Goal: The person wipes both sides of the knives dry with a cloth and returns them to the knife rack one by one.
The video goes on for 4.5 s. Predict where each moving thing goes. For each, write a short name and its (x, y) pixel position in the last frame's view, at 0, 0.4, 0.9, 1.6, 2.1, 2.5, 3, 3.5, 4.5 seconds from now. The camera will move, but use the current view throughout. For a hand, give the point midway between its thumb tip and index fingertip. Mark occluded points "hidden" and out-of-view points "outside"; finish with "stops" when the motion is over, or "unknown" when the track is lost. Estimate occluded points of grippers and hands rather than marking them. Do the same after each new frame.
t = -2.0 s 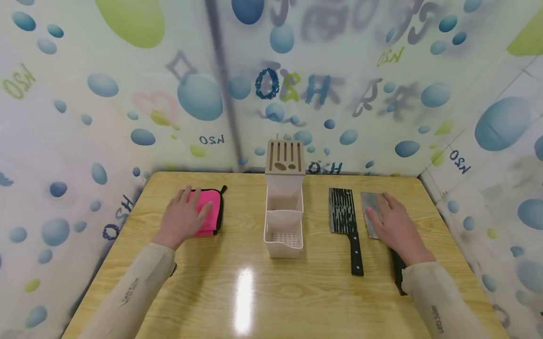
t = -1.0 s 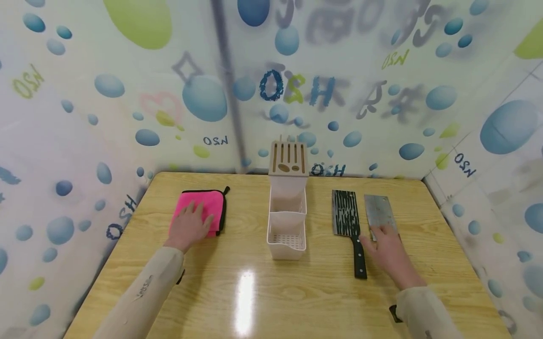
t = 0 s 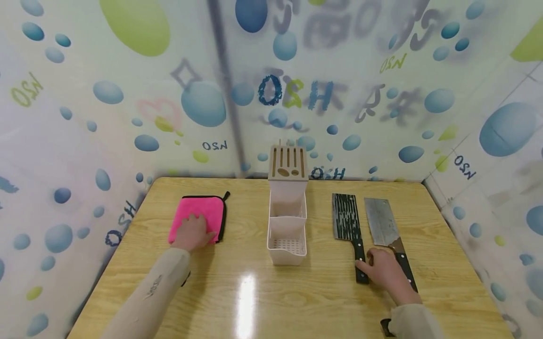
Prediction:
pink cloth with black trim: (200, 216) (200, 215) (202, 216) (204, 217) (205, 216) (204, 212) (208, 205) (212, 198) (220, 180)
black cleaver with striped blade: (351, 230) (351, 230) (350, 229) (350, 224) (349, 217) (350, 216) (348, 208) (348, 198) (341, 183)
left hand: (204, 231) (205, 234) (207, 234) (206, 234) (202, 230) (199, 225) (196, 215) (200, 206) (209, 185)
right hand: (357, 262) (355, 265) (357, 265) (354, 255) (356, 244) (358, 236) (358, 230) (358, 223) (353, 209)

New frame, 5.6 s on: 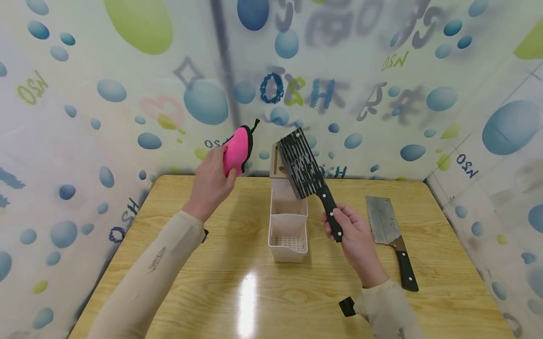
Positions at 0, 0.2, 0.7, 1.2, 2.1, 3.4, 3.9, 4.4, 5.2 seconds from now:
pink cloth with black trim: (238, 152) (243, 148) (250, 139) (236, 147) (241, 152) (241, 153) (244, 157) (251, 164) (257, 171)
black cleaver with striped blade: (311, 180) (306, 181) (295, 182) (289, 186) (290, 185) (289, 184) (290, 185) (293, 184) (293, 181)
left hand: (226, 157) (232, 153) (240, 143) (250, 147) (258, 156) (260, 157) (267, 165) (273, 174) (281, 184)
right hand: (326, 207) (320, 208) (309, 210) (302, 211) (302, 212) (301, 211) (300, 209) (301, 207) (303, 205)

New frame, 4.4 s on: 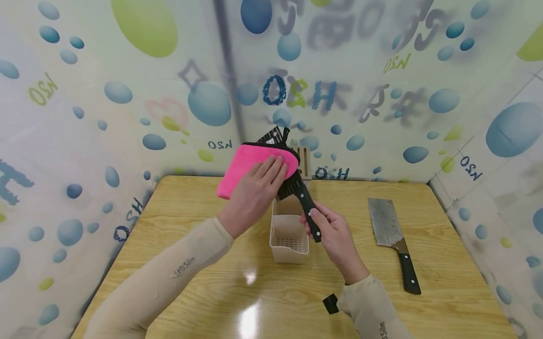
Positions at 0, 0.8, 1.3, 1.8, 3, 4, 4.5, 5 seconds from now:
pink cloth with black trim: (253, 165) (259, 171) (259, 172) (251, 167) (253, 175) (239, 162) (236, 157) (245, 164)
left hand: (275, 174) (283, 184) (282, 184) (274, 176) (276, 188) (261, 167) (259, 162) (268, 171)

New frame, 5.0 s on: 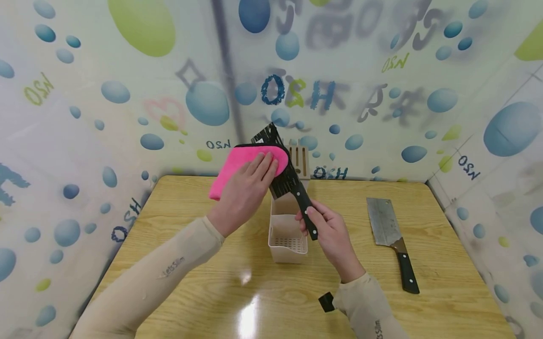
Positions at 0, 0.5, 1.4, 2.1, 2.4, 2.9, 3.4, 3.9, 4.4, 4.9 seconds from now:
pink cloth with black trim: (243, 164) (251, 171) (255, 177) (260, 184) (261, 184) (254, 177) (245, 170) (235, 163) (227, 154) (218, 150)
black cleaver with striped blade: (288, 181) (289, 178) (290, 174) (290, 170) (291, 170) (288, 174) (282, 183) (278, 186) (276, 186) (273, 187)
left hand: (267, 171) (273, 181) (277, 191) (285, 201) (284, 200) (277, 189) (269, 181) (258, 171) (248, 160) (237, 154)
right hand: (299, 205) (300, 205) (299, 199) (301, 198) (301, 197) (298, 200) (295, 204) (293, 209) (292, 211) (290, 214)

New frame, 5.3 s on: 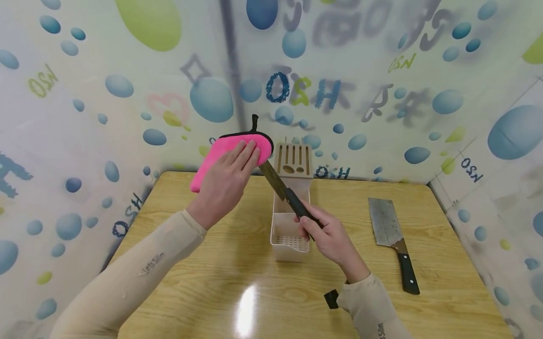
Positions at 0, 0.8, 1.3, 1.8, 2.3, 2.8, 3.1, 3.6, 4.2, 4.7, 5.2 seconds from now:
pink cloth with black trim: (228, 153) (247, 170) (258, 183) (259, 183) (250, 175) (237, 162) (230, 160) (223, 157) (225, 157) stops
black cleaver with striped blade: (279, 185) (291, 185) (288, 176) (289, 175) (288, 182) (291, 180) (290, 179) (288, 179) (284, 184) stops
left hand: (249, 160) (269, 184) (280, 200) (282, 202) (272, 188) (258, 173) (251, 168) (245, 161) (246, 164) (252, 169) unknown
right hand: (294, 209) (298, 203) (299, 204) (300, 204) (299, 213) (306, 213) (305, 212) (303, 212) (298, 214) stops

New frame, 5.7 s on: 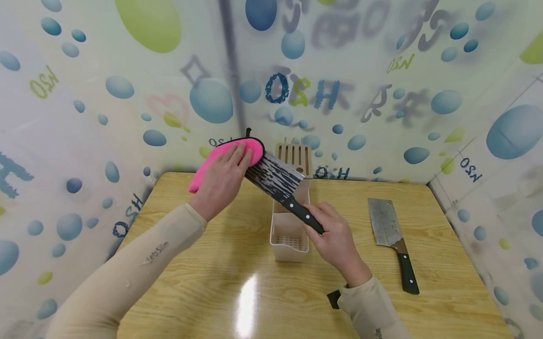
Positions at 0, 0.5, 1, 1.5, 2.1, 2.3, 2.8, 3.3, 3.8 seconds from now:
pink cloth with black trim: (224, 155) (231, 157) (242, 164) (257, 175) (259, 177) (254, 172) (245, 162) (249, 168) (261, 179)
left hand: (243, 160) (247, 160) (262, 171) (281, 183) (281, 183) (276, 177) (265, 165) (270, 170) (284, 182)

